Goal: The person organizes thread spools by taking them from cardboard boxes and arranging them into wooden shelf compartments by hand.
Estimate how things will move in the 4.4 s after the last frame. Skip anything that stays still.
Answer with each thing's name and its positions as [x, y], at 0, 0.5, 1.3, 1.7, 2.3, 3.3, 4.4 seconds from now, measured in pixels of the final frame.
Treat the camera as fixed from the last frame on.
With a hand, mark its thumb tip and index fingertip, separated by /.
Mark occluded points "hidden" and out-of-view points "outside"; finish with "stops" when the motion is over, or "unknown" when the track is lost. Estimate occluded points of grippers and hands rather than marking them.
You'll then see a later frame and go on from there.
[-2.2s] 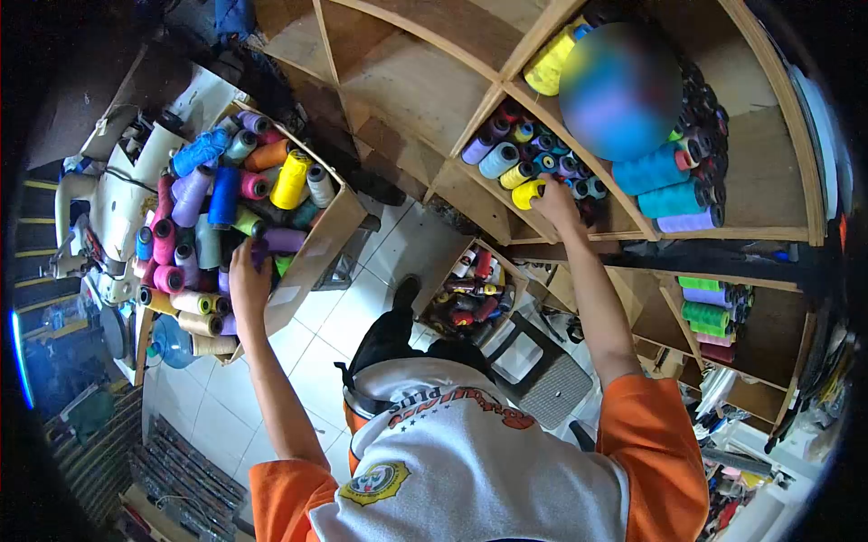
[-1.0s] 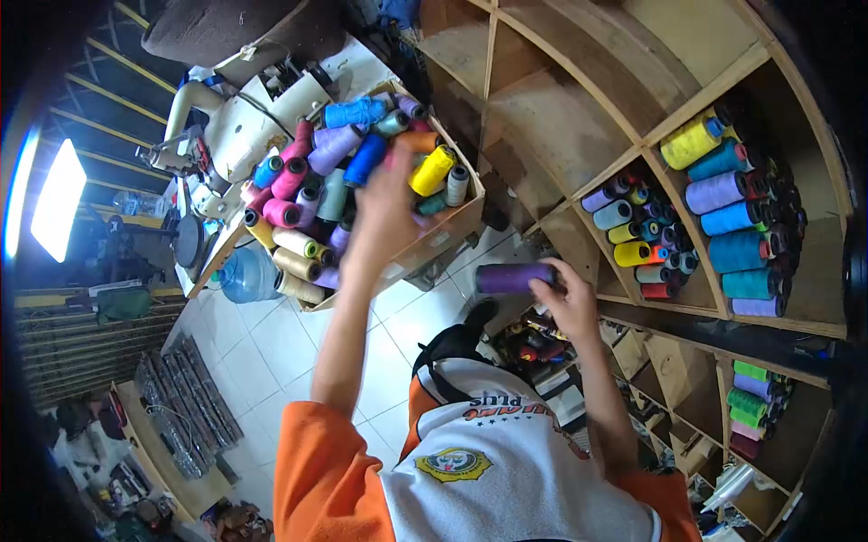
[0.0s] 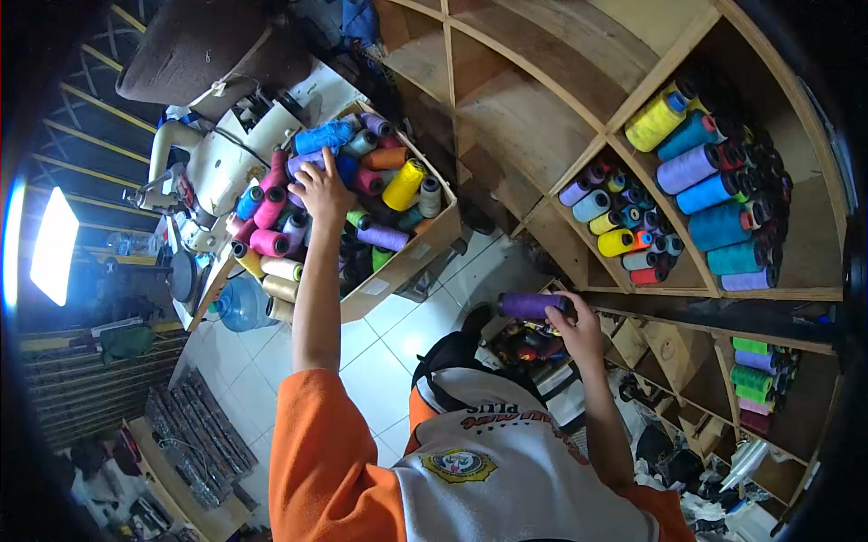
dark purple thread spool: [533, 306] [537, 318] [582, 356] [577, 286] [620, 230] [584, 237] hidden
royal blue thread spool: [346, 168] [362, 181] [471, 346] [530, 325] [519, 299] [529, 301] [616, 225]
left hand: [345, 191]/[323, 146] [372, 201]/[329, 155] [488, 371]/[451, 320] [532, 329]/[530, 314] [520, 301]/[524, 289] [526, 308]/[525, 284] [528, 295]/[524, 284]
right hand: [550, 310]/[555, 297] [555, 320]/[560, 305] [590, 357]/[601, 347] [585, 287]/[598, 278] [614, 226]/[626, 225] [531, 283]/[536, 279] [612, 214]/[621, 208]

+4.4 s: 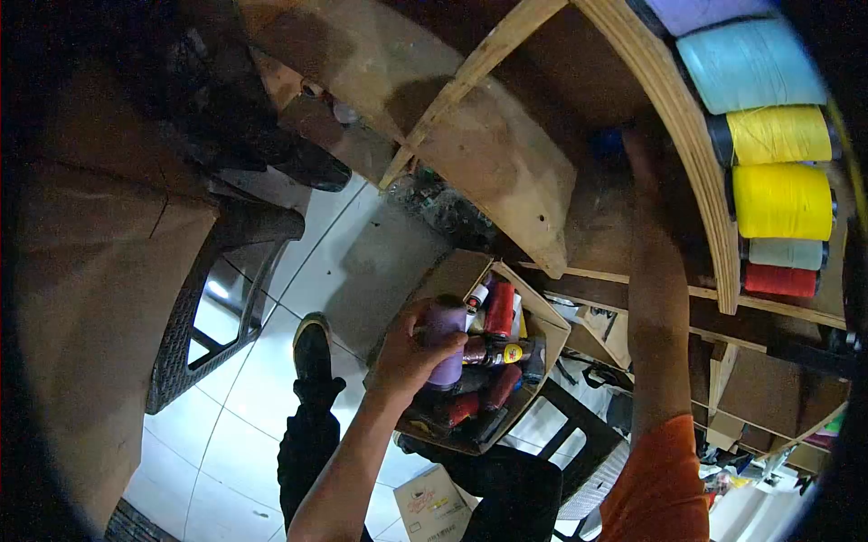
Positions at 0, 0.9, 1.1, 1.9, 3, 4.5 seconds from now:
light purple thread spool: [445, 339] [602, 119] [599, 118] hidden hidden hidden
left hand: [464, 341]/[439, 302] [475, 336]/[399, 258] [472, 330]/[398, 253] unknown
right hand: [607, 120]/[620, 110] [605, 120]/[618, 110] [610, 108]/[624, 101] outside unknown

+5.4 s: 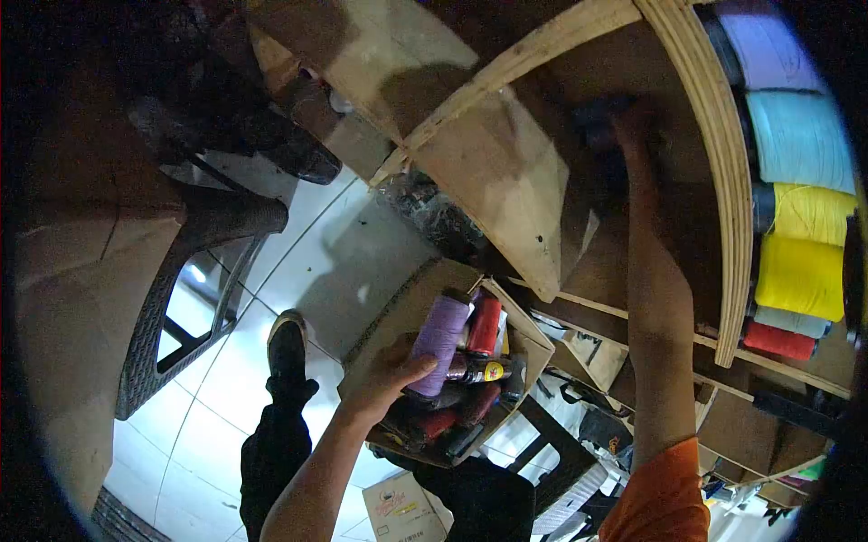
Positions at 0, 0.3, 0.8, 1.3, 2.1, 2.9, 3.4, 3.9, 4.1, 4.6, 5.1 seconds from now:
lavender thread spool: [438, 344] [439, 336] [583, 115] hidden hidden hidden hidden hidden hidden hidden hidden
pale gray thread spool: hidden hidden [441, 322] [450, 332] [575, 91] hidden hidden hidden hidden hidden hidden
left hand: [430, 358]/[437, 336] [427, 359]/[437, 334] [436, 335]/[448, 342] [442, 361]/[421, 286] [448, 359]/[395, 268] [391, 438]/[387, 401] unknown
right hand: [611, 97]/[644, 89] [533, 198]/[526, 177] [607, 99]/[625, 92] [597, 68]/[617, 57] [582, 88]/[608, 63] [482, 356]/[507, 319] outside/[509, 535] outside unknown

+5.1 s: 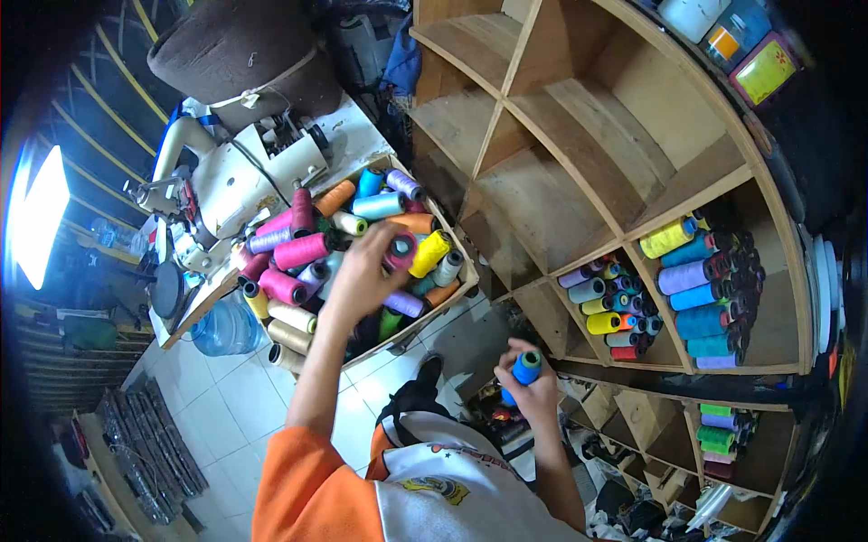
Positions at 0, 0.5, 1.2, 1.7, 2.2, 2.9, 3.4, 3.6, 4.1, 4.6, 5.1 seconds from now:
blue thread spool with green core: [521, 377] [509, 374] [531, 398] [546, 413] [598, 398] [604, 408] [597, 399] [582, 388] [562, 310] hidden hidden
pink thread spool: [399, 251] [483, 359] [510, 381] [527, 397] [564, 377] [565, 399] [546, 393] [533, 381] [519, 371] [509, 363] [501, 358]
pale blue thread spool: [380, 206] [380, 206] [400, 201] [403, 217] [464, 298] [535, 390] [530, 380] [518, 367] [504, 361] [495, 356] [487, 353]
slim lavender thread spool: [403, 183] [403, 183] [403, 183] [414, 191] [501, 296] hidden hidden hidden hidden hidden hidden
left hand: [405, 268]/[400, 231] [468, 282]/[453, 265] [404, 222]/[400, 199] [392, 226]/[409, 204] [455, 321]/[491, 274] [533, 379]/[545, 347] [535, 380]/[558, 359] [523, 368]/[544, 345] unknown
right hand: [498, 373]/[512, 343] [488, 377]/[488, 351] [516, 395]/[521, 371] [531, 407]/[542, 386] [578, 398]/[582, 361] [584, 403]/[582, 397] [580, 386]/[580, 380] [577, 374]/[579, 370] [562, 309]/[572, 305] [568, 263]/[580, 255] [562, 271]/[573, 268]

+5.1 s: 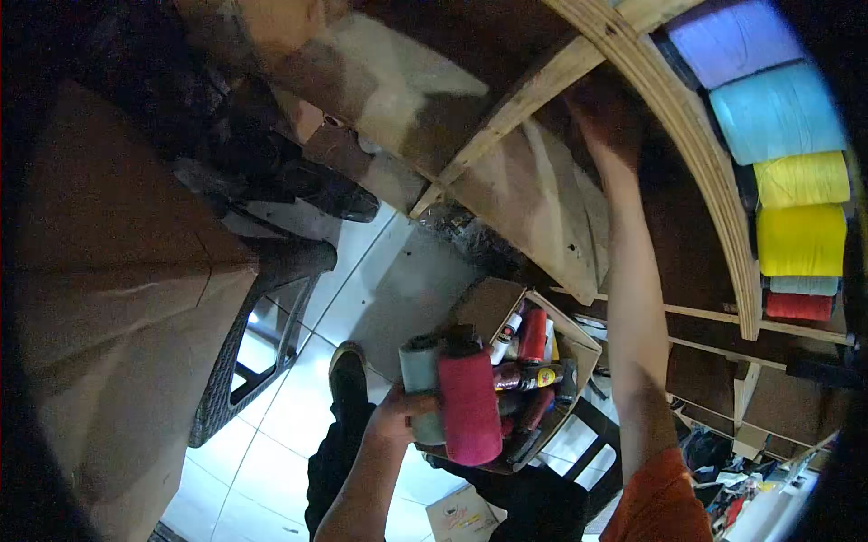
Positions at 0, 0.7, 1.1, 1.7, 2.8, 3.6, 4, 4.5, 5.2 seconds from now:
pink thread spool: [469, 404] [591, 137] [575, 123] [550, 104] hidden hidden hidden hidden hidden
pale blue thread spool: [423, 389] [450, 358] [445, 355] [439, 351] [441, 351] [538, 118] [549, 117] stops
slim lavender thread spool: hidden [477, 347] [472, 343] [465, 338] [537, 115] hidden hidden hidden hidden
left hand: [434, 403]/[472, 352] [455, 364]/[452, 314] unknown
right hand: [563, 95]/[585, 85] [574, 143]/[583, 138] [530, 101]/[552, 93] [463, 355]/[470, 325] [492, 273]/[488, 258] [501, 134]/[528, 127] [505, 253]/[539, 221] [507, 518]/[504, 509] unknown

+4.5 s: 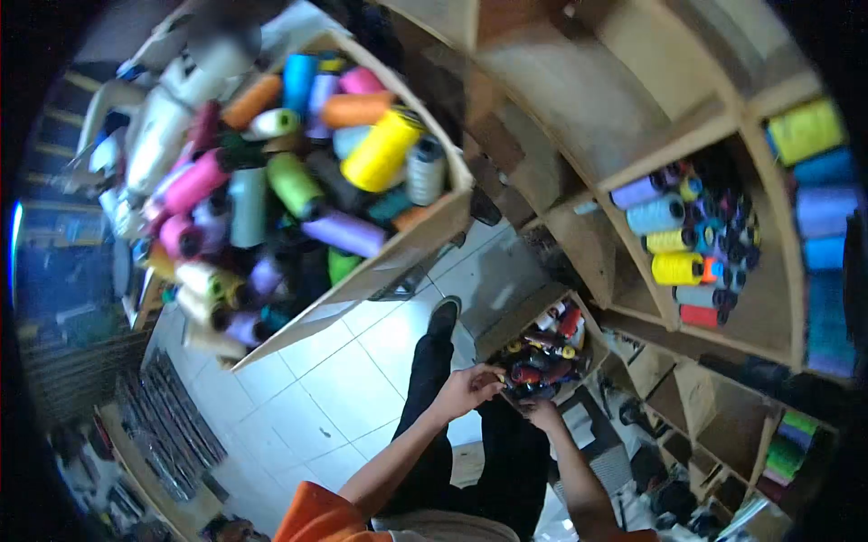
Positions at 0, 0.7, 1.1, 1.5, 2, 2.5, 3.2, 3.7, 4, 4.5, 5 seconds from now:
bright yellow thread spool: [381, 149] [393, 137] [292, 102] [537, 323] [513, 314] [516, 305] [622, 194] hidden hidden hidden hidden
light gray thread spool: [426, 171] [426, 171] [430, 161] [594, 295] [578, 210] [576, 212] [576, 212] hidden hidden hidden hidden
lime green thread spool: [294, 186] [294, 186] [294, 186] [294, 186] [294, 186] [294, 186] [294, 186] [294, 186] [294, 186] [281, 174] [379, 360]
charcoal thread spool: [335, 180] [335, 180] [335, 180] [335, 180] [335, 180] [335, 180] [335, 180] [335, 180] [335, 180] [343, 180] [492, 180]
left hand: [497, 387]/[500, 374] [389, 174]/[366, 137] [333, 144]/[300, 110] [538, 341]/[536, 323] [517, 325]/[513, 315] [519, 321]/[509, 302] [521, 322]/[501, 285] [500, 336]/[498, 313] [485, 366]/[489, 344] [296, 212]/[303, 185] [412, 383]/[378, 295]
right hand: [520, 406]/[519, 403] [433, 147]/[423, 125] [454, 183]/[477, 132] [599, 303]/[615, 293] [578, 213]/[590, 203] [510, 315]/[516, 299] [617, 192]/[628, 191] [573, 279]/[576, 271] [513, 340]/[515, 332] [353, 210]/[377, 184] [531, 232]/[552, 169]

